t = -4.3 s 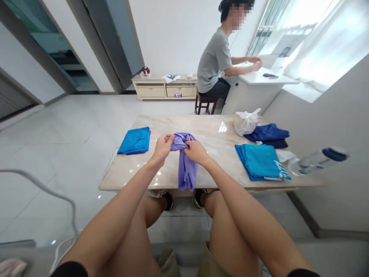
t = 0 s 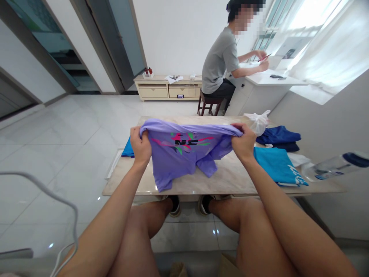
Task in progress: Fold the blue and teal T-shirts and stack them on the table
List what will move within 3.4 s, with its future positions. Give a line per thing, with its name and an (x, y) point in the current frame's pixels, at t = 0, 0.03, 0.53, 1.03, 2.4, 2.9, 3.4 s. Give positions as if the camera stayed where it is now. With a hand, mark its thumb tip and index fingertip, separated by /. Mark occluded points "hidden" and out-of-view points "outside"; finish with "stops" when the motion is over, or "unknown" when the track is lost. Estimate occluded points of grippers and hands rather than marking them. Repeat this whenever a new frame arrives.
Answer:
purple printed T-shirt: (186, 149) (186, 148) (192, 153) (187, 176) (213, 181) (240, 166) (215, 157)
left hand: (147, 130)/(150, 132) (146, 130)/(148, 131) (145, 126)/(147, 130) (168, 162)/(168, 154) (148, 159)/(134, 155) (165, 166)/(152, 162) (190, 167)/(187, 159)
right hand: (231, 135)/(228, 127) (233, 135)/(230, 126) (244, 132)/(243, 127) (223, 154)/(215, 152) (339, 139)/(322, 132) outside (197, 94)/(199, 76)

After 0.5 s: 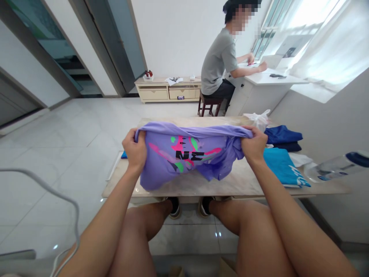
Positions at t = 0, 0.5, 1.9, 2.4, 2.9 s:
purple printed T-shirt: (189, 155) (185, 178) (207, 183) (234, 168) (212, 158)
left hand: (141, 129)/(144, 133) (166, 164)/(166, 156) (141, 163)/(128, 159) (156, 169)/(145, 165) (185, 169)/(183, 162)
right hand: (241, 133)/(240, 128) (221, 155)/(213, 154) (335, 139)/(318, 132) outside (193, 96)/(195, 79)

